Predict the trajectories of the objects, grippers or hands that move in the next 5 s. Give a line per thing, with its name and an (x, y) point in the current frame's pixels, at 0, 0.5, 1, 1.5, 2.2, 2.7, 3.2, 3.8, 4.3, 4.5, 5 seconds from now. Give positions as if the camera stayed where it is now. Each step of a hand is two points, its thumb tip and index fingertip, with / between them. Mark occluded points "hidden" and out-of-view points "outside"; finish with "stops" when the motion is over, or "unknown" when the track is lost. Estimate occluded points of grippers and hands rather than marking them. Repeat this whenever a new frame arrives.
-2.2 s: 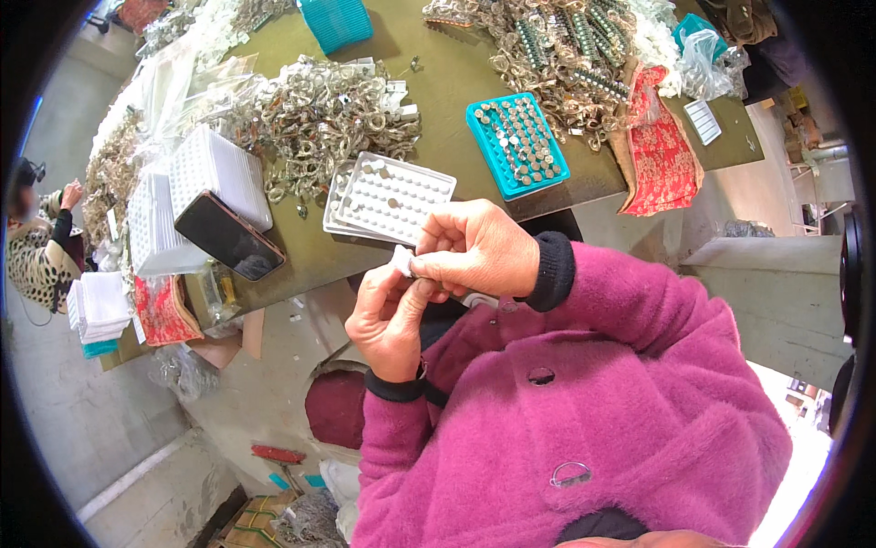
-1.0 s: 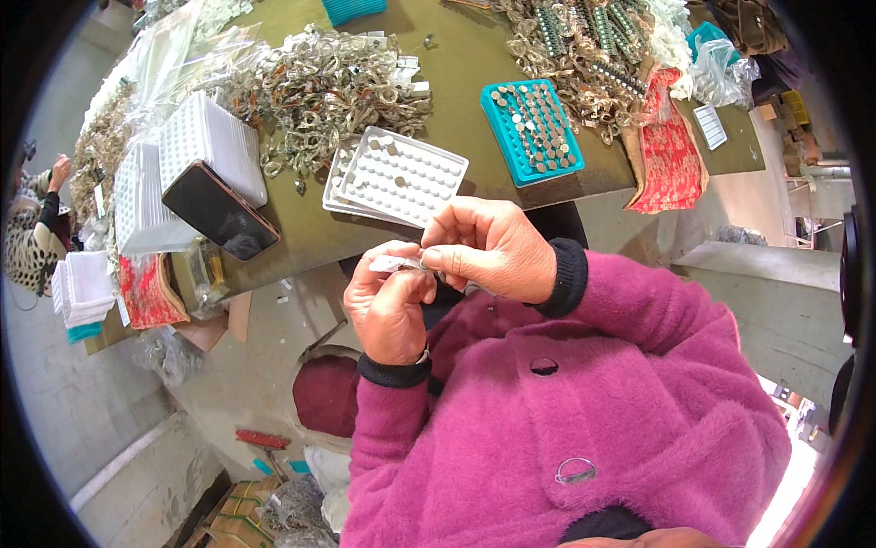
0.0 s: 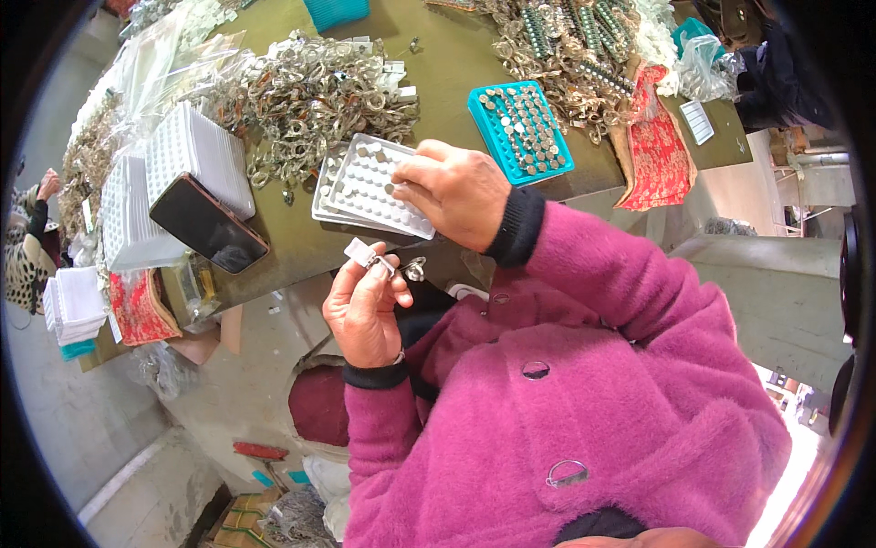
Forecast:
light-up keychain with white battery case: (381, 262) (384, 254) (440, 261) (470, 272) (480, 267) (508, 265) (566, 248) (581, 214) (565, 218) (547, 228) (540, 249)
left hand: (377, 268)/(375, 244) (381, 267)/(384, 237) (446, 279)/(442, 253) (471, 285)/(453, 248) (472, 278)/(460, 244) (495, 278)/(501, 254) (554, 261)/(557, 238) (569, 227)/(566, 201) (547, 220)/(531, 194) (533, 220)/(518, 199) (511, 241)/(512, 219)
right hand: (404, 193)/(402, 180) (414, 251)/(411, 236) (465, 272)/(467, 256) (487, 255)/(467, 264) (499, 247)/(488, 282) (516, 270)/(522, 284) (577, 251)/(570, 263) (632, 151)/(633, 144) (650, 146)/(650, 144) (632, 178)/(635, 173) (564, 230)/(571, 224)

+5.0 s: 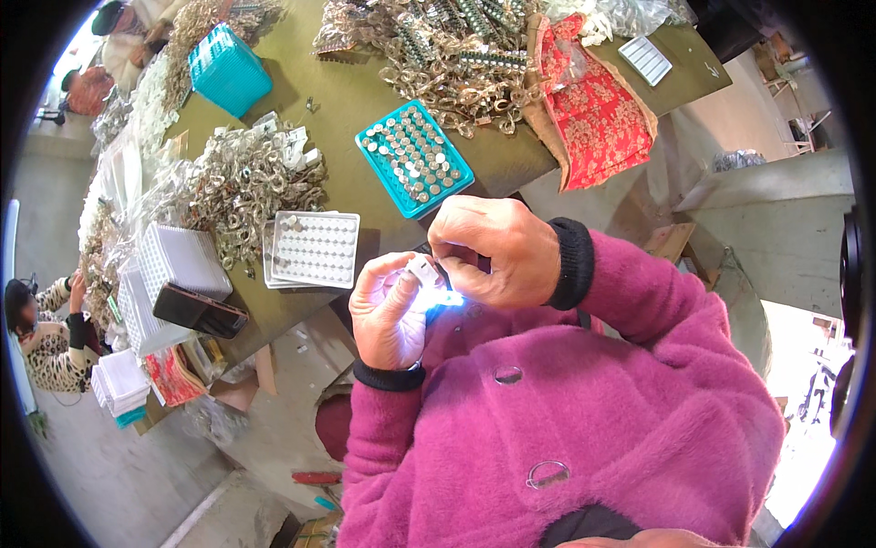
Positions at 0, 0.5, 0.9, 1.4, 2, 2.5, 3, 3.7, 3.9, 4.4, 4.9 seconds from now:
light-up keychain with white battery case: (430, 281) (444, 304) (417, 322) (408, 326) (399, 321) (341, 328) (108, 323) hidden hidden hidden hidden
clear plastic bag: (141, 189) (141, 189) (141, 189) (141, 189) (141, 189) (141, 189) (130, 205) (142, 177) (142, 172) (135, 179) (135, 179)
left hand: (406, 278)/(405, 256) (440, 304)/(439, 278) (390, 313)/(390, 291) (385, 318)/(389, 295) (380, 310)/(384, 291) (329, 331)/(326, 302) (99, 328)/(99, 310) (151, 172)/(146, 173) (147, 207)/(147, 208) (123, 241)/(123, 233) (269, 242)/(249, 219)
right hand: (449, 257)/(445, 253) (459, 280)/(454, 270) (429, 298)/(426, 290) (419, 304)/(413, 300) (404, 304)/(398, 297) (349, 313)/(346, 292) (170, 192)/(155, 176) (152, 135)/(172, 126) (146, 132)/(161, 118) (175, 114)/(190, 102) (259, 154)/(257, 142)

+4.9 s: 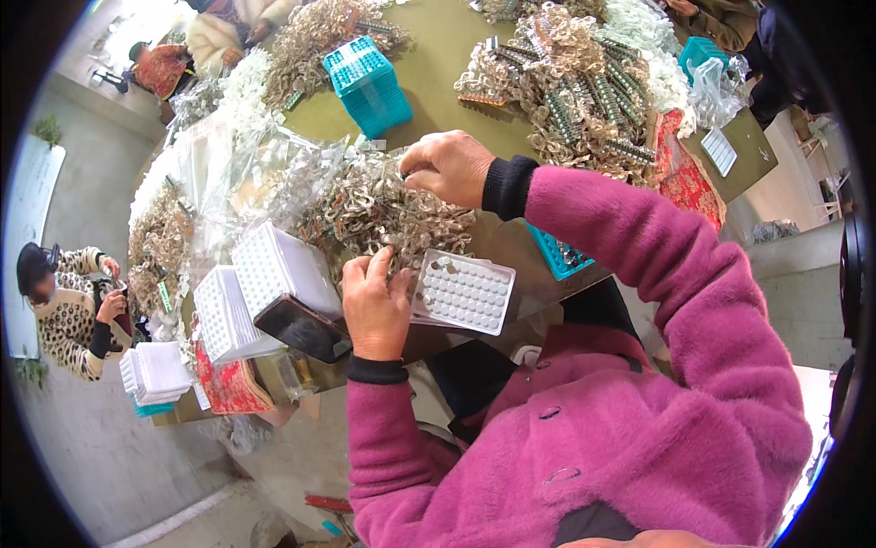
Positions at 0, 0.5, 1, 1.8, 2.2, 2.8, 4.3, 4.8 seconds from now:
light-up ring keychain with hinged white case: hidden (385, 189) (349, 193) (495, 265) (573, 288) (599, 283) (551, 339) (539, 353)
left hand: (401, 274)/(385, 247) (385, 200)/(375, 182) (358, 187)/(351, 175) (501, 277)/(504, 271) (564, 296)/(570, 292) (501, 230)/(516, 208) (539, 338)/(538, 315) (551, 358)/(537, 332)
right hand: (411, 185)/(406, 172) (411, 187)/(391, 164) (389, 154)/(363, 127) (514, 275)/(514, 266) (579, 291)/(574, 285) (605, 281)/(599, 273) (584, 336)/(587, 323) (565, 351)/(565, 341)

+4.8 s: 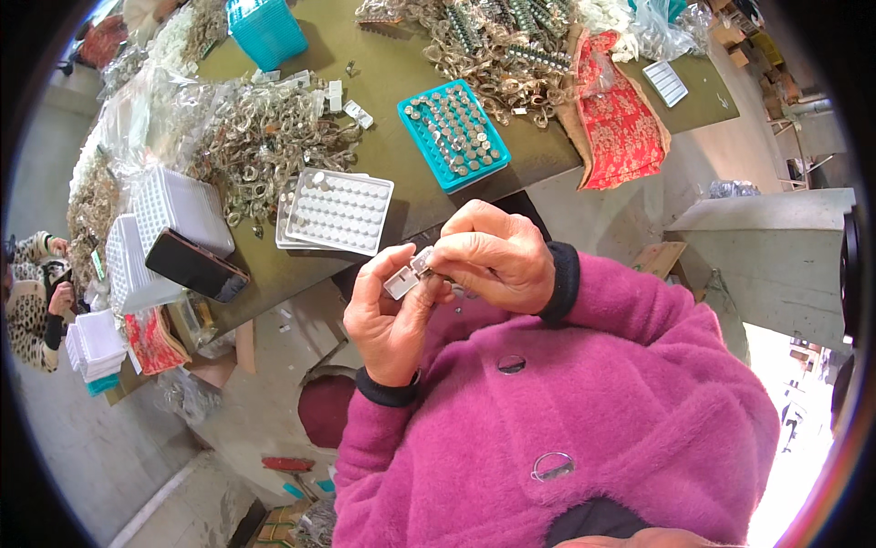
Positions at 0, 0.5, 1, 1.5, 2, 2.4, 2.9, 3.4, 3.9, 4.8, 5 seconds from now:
light-up ring keychain with hinged white case: (412, 273) (401, 274) (401, 277) (394, 273) (390, 282) (392, 283) (386, 284) (382, 281) (389, 286) (364, 289) (363, 292)
left hand: (433, 280)/(413, 248) (414, 282)/(396, 252) (413, 284)/(396, 257) (410, 278)/(392, 250) (407, 289)/(390, 259) (411, 290)/(395, 259) (404, 285)/(390, 263) (391, 285)/(377, 260) (405, 288)/(383, 267) (376, 288)/(361, 269) (375, 291)/(358, 272)
right hand: (445, 270)/(437, 255) (440, 276)/(423, 268) (431, 271)/(422, 266) (432, 273)/(414, 263) (424, 279)/(411, 271) (424, 275)/(415, 268) (426, 282)/(408, 273) (427, 269)/(420, 263) (412, 269)/(418, 260) (394, 282)/(401, 278) (399, 283)/(403, 277)

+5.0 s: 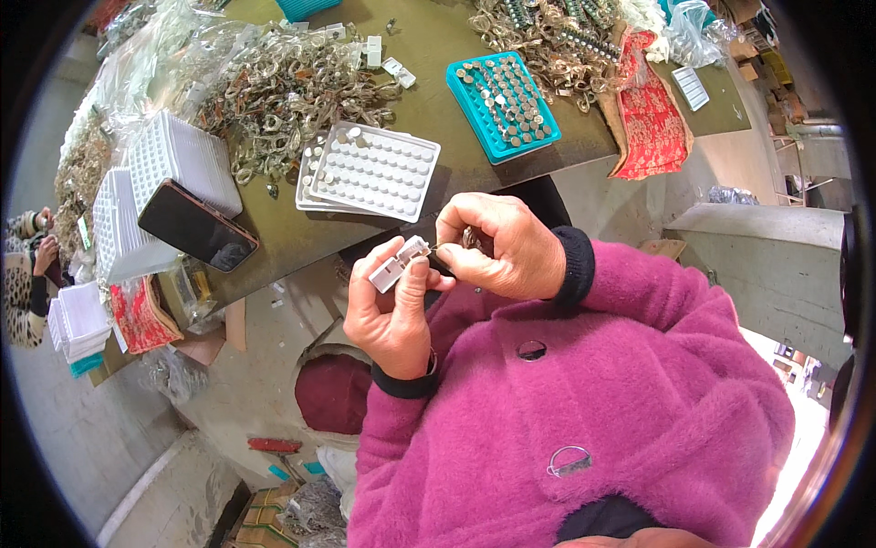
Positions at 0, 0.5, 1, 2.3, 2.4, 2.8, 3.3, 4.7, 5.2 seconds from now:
light-up ring keychain with hinged white case: (404, 262) (406, 262) (387, 268) (337, 247) (348, 254) (369, 255) (390, 263) (416, 258) (464, 236)
left hand: (418, 261)/(399, 239) (426, 264)/(401, 242) (398, 273)/(387, 246) (344, 258)/(340, 232) (354, 260)/(350, 234) (396, 272)/(379, 239) (404, 273)/(392, 249) (430, 268)/(423, 242) (469, 266)/(450, 221)
right hand: (445, 253)/(450, 246) (439, 253)/(447, 242) (415, 249)/(429, 260) (373, 192)/(369, 178) (375, 227)/(368, 211) (401, 263)/(385, 255) (406, 263)/(423, 269) (437, 250)/(446, 253) (486, 245)/(482, 266)

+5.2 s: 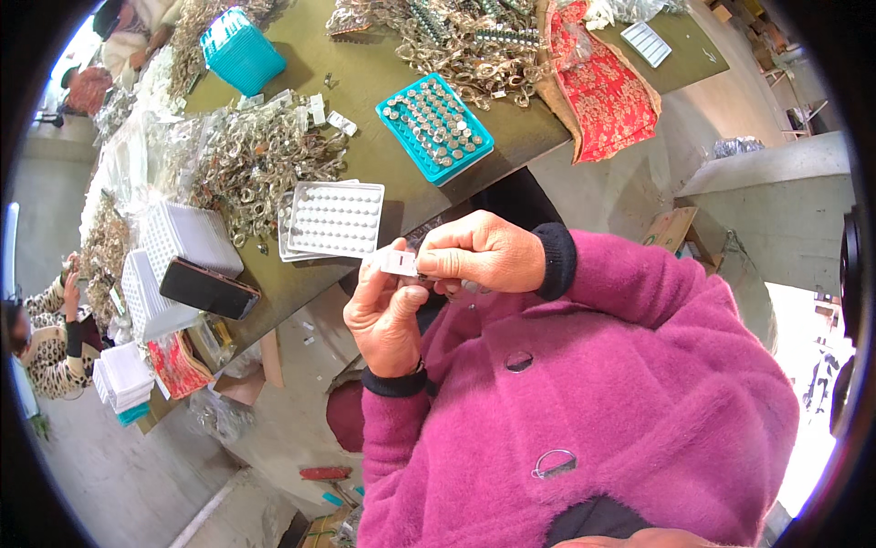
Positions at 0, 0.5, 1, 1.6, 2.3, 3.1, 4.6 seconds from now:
light-up ring keychain with hinged white case: (407, 263) (426, 263) (438, 252) (466, 226) (459, 232) (461, 226) (413, 270)
left hand: (419, 288)/(394, 252) (421, 279)/(399, 255) (440, 266)/(430, 247) (454, 235)/(440, 212) (445, 226)/(430, 210) (453, 218)/(441, 198) (405, 264)/(403, 242)
right hand: (422, 269)/(429, 287) (430, 247)/(441, 272) (447, 263)/(451, 262) (572, 95)/(569, 94) (576, 90)/(576, 89) (565, 119)/(559, 122) (430, 250)/(427, 242)

